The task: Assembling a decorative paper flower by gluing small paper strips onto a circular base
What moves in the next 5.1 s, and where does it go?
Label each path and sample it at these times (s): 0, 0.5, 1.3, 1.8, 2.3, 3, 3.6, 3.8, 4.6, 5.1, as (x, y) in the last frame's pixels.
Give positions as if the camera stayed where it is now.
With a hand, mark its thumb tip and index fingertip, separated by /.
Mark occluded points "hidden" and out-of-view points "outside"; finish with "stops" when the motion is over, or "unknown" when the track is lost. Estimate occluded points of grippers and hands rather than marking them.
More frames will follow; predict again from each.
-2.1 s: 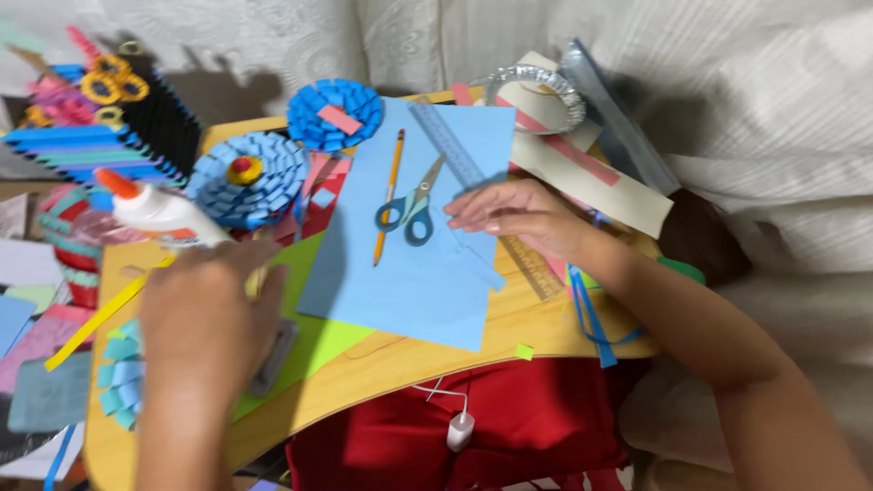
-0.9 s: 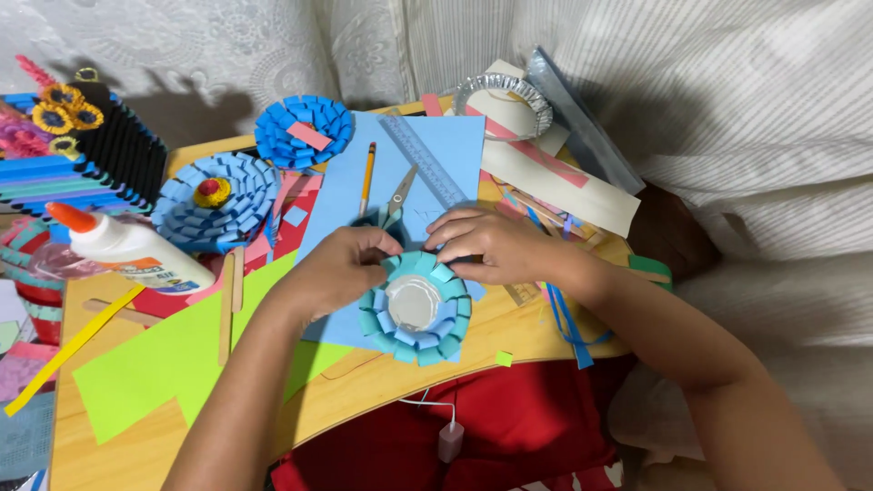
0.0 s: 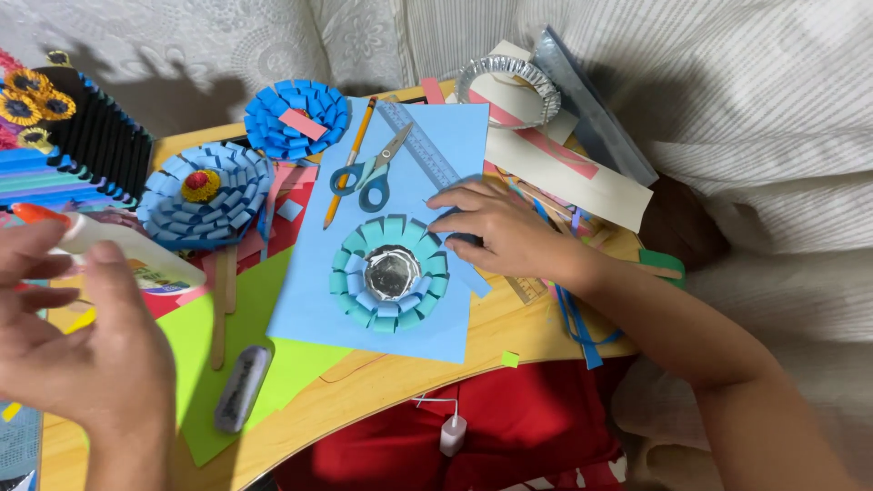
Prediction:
white glue bottle with orange tip: (130, 256) (130, 256) (120, 251) (77, 216) (256, 156) (257, 180) stops
small light blue paper strip: hidden (467, 212) (467, 196) (428, 204) (409, 203) (413, 254) (406, 265) stops
left hand: (105, 242)/(70, 231) (53, 252)/(0, 261) (181, 247)/(93, 229) (149, 224)/(92, 199) (247, 173)/(208, 152) (275, 190)/(235, 158) (297, 199)/(250, 172) (298, 197)/(257, 176) (296, 194)/(258, 174) (299, 195)/(264, 178)
right hand: (447, 240)/(433, 233) (458, 223)/(445, 202) (476, 222)/(448, 170) (437, 220)/(429, 214) (421, 217)/(413, 203) (419, 249)/(404, 235) (416, 270)/(398, 251) stops

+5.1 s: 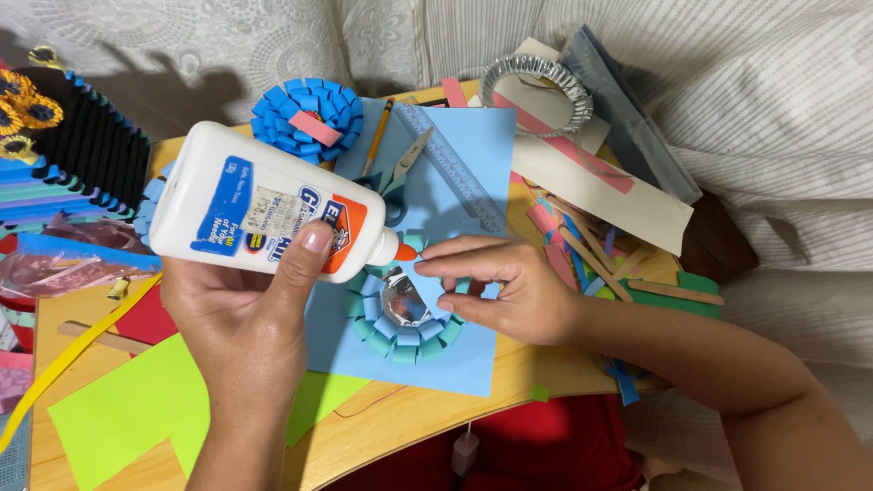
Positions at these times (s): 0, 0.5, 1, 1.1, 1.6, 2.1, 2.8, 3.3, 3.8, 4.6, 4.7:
white glue bottle with orange tip: (270, 207) (271, 208) (259, 205) (245, 205) (186, 249) (239, 262) (245, 269) stops
small light blue paper strip: (427, 286) (427, 286) (434, 269) (434, 261) (436, 235) (443, 235) (454, 239) (456, 255) stops
left hand: (319, 223)/(278, 202) (319, 224)/(269, 200) (311, 226)/(232, 190) (303, 226)/(215, 185) (258, 248)/(276, 262) (241, 285)/(266, 274) (462, 283)/(436, 245) (451, 279)/(446, 265) stops
right hand: (441, 302)/(420, 273) (440, 301)/(421, 273) (448, 292)/(433, 258) (449, 290)/(438, 257) (463, 249)/(445, 237) (458, 261)/(452, 237) (469, 261)/(470, 249) (467, 277)/(477, 268) (463, 277)/(464, 236) (466, 267)/(464, 259) (466, 267)/(464, 260)

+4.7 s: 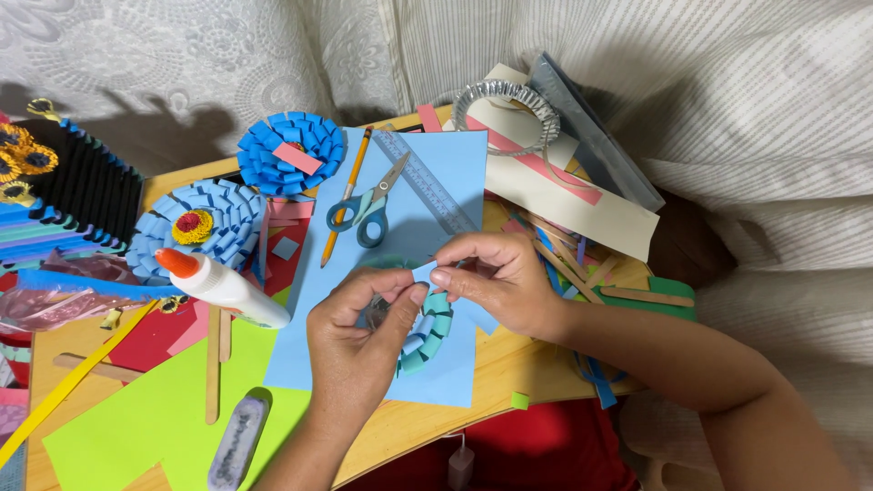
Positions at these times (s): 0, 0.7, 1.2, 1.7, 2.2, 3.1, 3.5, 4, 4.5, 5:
left hand: (420, 290)/(417, 282) (415, 286)/(412, 287) (416, 287)/(414, 291) (418, 288)/(416, 294) (419, 290)/(417, 296) (411, 287)/(411, 297) (437, 304)/(418, 277) (443, 297)/(418, 293) stops

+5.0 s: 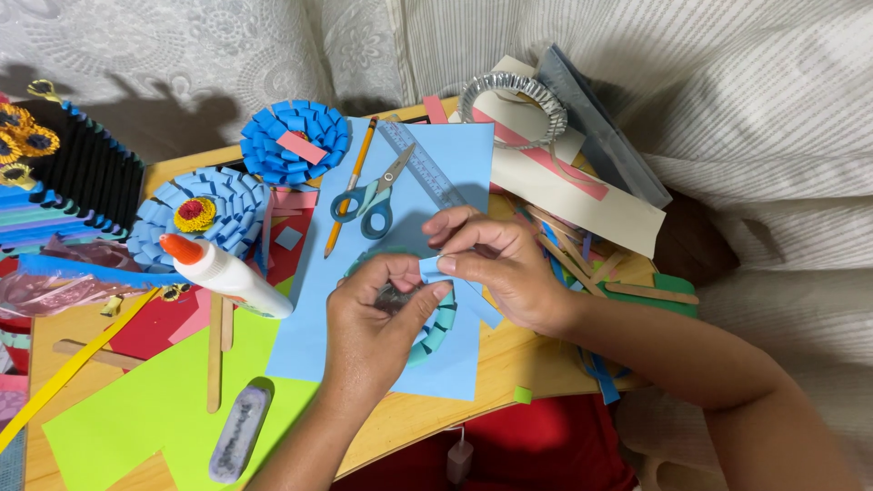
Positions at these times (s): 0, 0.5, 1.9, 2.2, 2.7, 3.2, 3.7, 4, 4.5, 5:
small light blue paper strip: (432, 269) (431, 257) (378, 261) (384, 264) (375, 274) (391, 276) (405, 282) (411, 286) (406, 276) (384, 279)
left hand: (447, 286)/(427, 277) (443, 282)/(398, 251) (377, 269)/(377, 247) (375, 267)/(383, 251) (362, 280)/(371, 255) (372, 275)/(388, 266) (382, 281)/(402, 277) (391, 281)/(412, 280) (398, 279)/(401, 268) (373, 274)/(371, 268)
right hand: (440, 264)/(441, 260) (441, 253)/(439, 246) (422, 272)/(411, 250) (424, 273)/(410, 256) (424, 293)/(406, 288) (425, 274)/(408, 264) (424, 274)/(414, 269) (423, 284)/(422, 280) (411, 284)/(412, 276) (412, 287)/(400, 282)

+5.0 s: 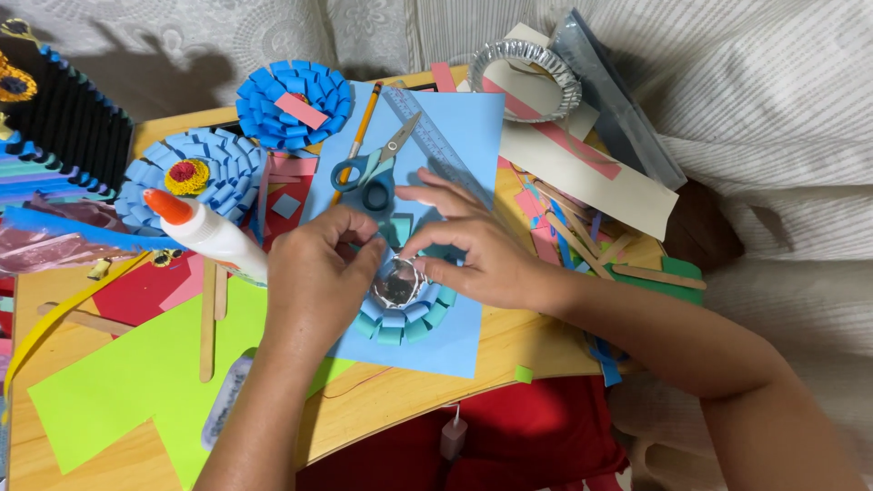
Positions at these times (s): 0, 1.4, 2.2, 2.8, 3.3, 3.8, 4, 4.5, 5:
small light blue paper strip: (387, 252) (405, 245) (381, 254) stops
left hand: (375, 246)/(374, 239) (395, 247)/(406, 234) (360, 247)/(373, 230) (364, 250)/(378, 234) (363, 251)/(378, 237) stops
right hand: (416, 261)/(404, 255) (428, 264)/(411, 233) (410, 282)/(396, 277) (410, 280)/(396, 281) (411, 279)/(397, 280) (409, 279)/(395, 281) (407, 281)/(393, 280) (407, 289)/(387, 278) (407, 290)/(384, 277)

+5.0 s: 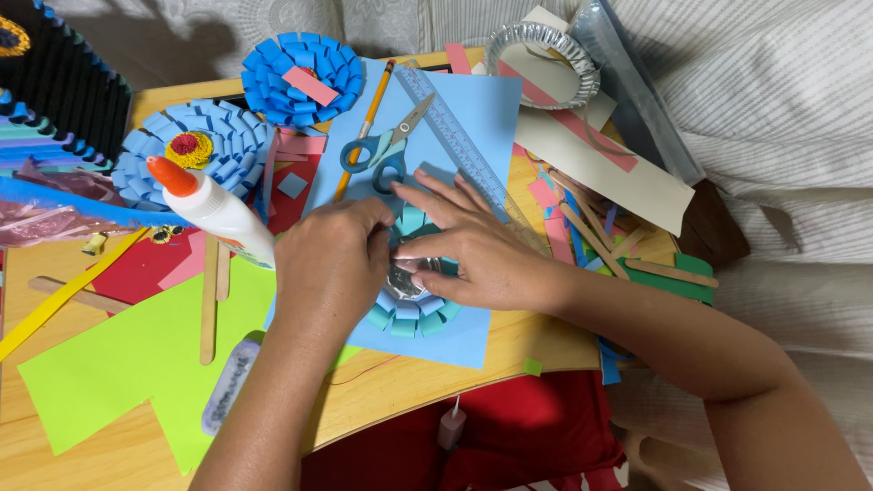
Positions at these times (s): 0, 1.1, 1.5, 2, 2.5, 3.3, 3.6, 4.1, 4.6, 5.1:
teal and blue paper flower on foil base: (406, 276) (406, 276) (406, 276) (406, 276) (406, 276) (412, 273) (411, 285) (421, 287) stops
small light blue paper strip: (394, 241) (382, 238) (383, 242) (383, 246) (398, 247) (424, 247) stops
left hand: (370, 231)/(387, 223) (347, 238)/(375, 209) (352, 244)/(376, 228) (351, 246)/(378, 236) (357, 250)/(386, 248) (360, 245)/(383, 235) (354, 253)/(365, 214) (398, 263)/(411, 265) (366, 228)/(372, 224) (361, 221)/(375, 216)
right hand: (419, 276)/(395, 262) (418, 278)/(395, 267) (415, 280)/(397, 263) (414, 279)/(395, 263) (418, 277)/(396, 260) (439, 242)/(411, 216) (449, 233)/(414, 188) (459, 230)/(426, 209) (465, 211)/(456, 206) (471, 190)/(462, 194)

